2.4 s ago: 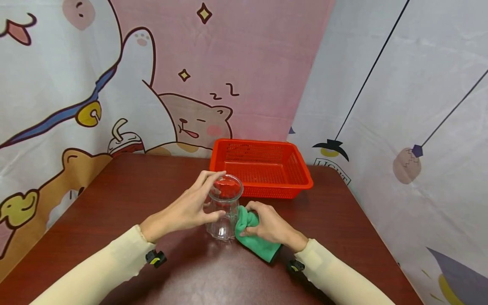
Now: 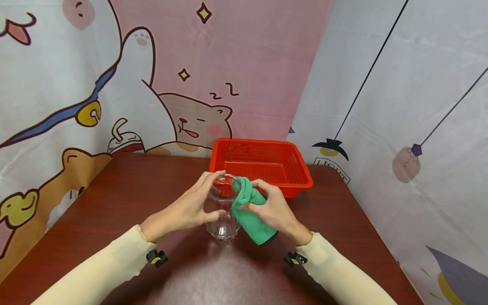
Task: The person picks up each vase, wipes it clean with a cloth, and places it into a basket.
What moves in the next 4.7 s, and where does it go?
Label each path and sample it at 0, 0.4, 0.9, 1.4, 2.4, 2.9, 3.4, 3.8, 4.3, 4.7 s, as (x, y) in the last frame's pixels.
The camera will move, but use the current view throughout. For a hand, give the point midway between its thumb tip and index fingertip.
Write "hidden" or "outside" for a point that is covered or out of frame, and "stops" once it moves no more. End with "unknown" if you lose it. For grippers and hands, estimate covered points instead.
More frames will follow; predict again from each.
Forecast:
green cloth: (251, 213) (250, 215) (251, 218) (251, 224) (255, 235) (255, 237) (255, 238) (254, 235) (252, 228) (252, 222)
right hand: (245, 197) (244, 199) (242, 203) (243, 209) (248, 227) (248, 228) (248, 228) (246, 224) (244, 215) (243, 204)

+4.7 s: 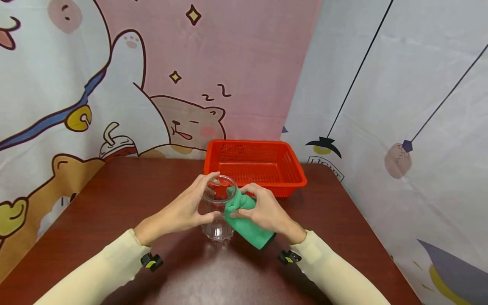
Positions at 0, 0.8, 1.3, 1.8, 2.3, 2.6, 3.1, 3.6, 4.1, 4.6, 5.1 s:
green cloth: (247, 222) (251, 214) (258, 213) (262, 211) (261, 213) (258, 213) (249, 216) (244, 220) (244, 227) (248, 236) (250, 240)
right hand: (238, 205) (244, 196) (249, 195) (255, 194) (254, 196) (250, 196) (241, 197) (236, 203) (237, 212) (241, 227) (243, 231)

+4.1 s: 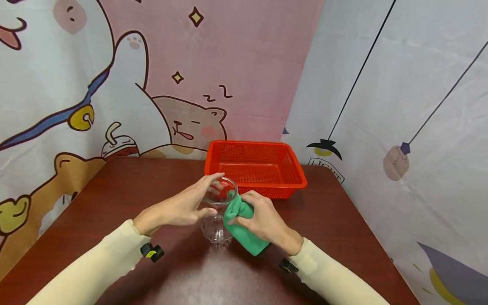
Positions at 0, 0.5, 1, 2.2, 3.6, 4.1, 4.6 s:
green cloth: (244, 228) (248, 237) (249, 241) (248, 239) (243, 218) stops
right hand: (237, 212) (241, 228) (243, 231) (240, 227) (238, 198) stops

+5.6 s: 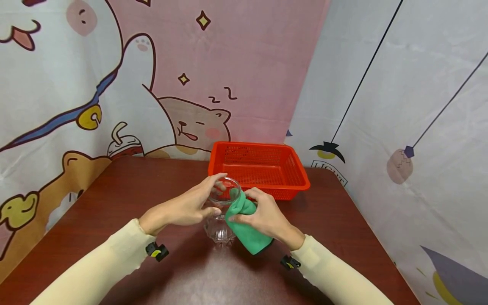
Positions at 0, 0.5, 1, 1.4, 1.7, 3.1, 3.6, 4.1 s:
green cloth: (246, 224) (248, 230) (252, 239) (252, 240) (253, 241) (251, 232) (249, 229) (247, 224)
right hand: (237, 210) (239, 217) (244, 231) (244, 231) (243, 231) (241, 217) (240, 211) (241, 205)

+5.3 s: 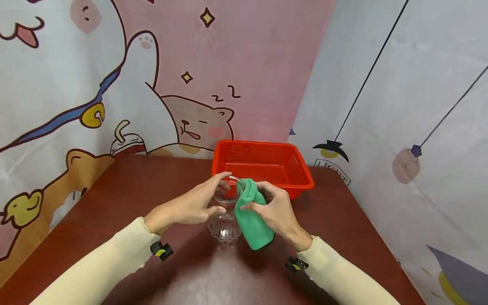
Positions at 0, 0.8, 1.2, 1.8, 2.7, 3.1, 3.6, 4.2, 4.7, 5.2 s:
green cloth: (252, 216) (254, 213) (254, 214) (252, 215) (251, 221) (252, 227) (254, 233) (258, 239) stops
right hand: (249, 196) (249, 194) (248, 194) (247, 197) (243, 207) (243, 211) (245, 220) (248, 229) stops

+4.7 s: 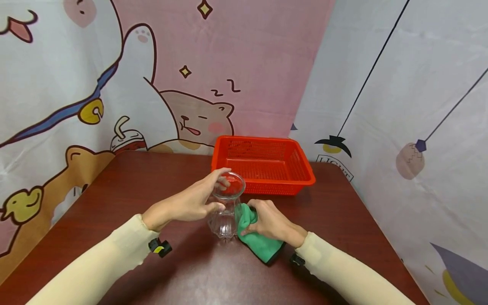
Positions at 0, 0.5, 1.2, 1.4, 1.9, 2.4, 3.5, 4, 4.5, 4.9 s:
green cloth: (258, 236) (257, 236) (255, 228) (255, 225) (253, 219) (250, 213) (248, 206) (248, 209) (252, 220) (254, 225)
right hand: (247, 224) (247, 223) (245, 213) (245, 210) (244, 202) (244, 194) (245, 189) (244, 193) (243, 206) (244, 213)

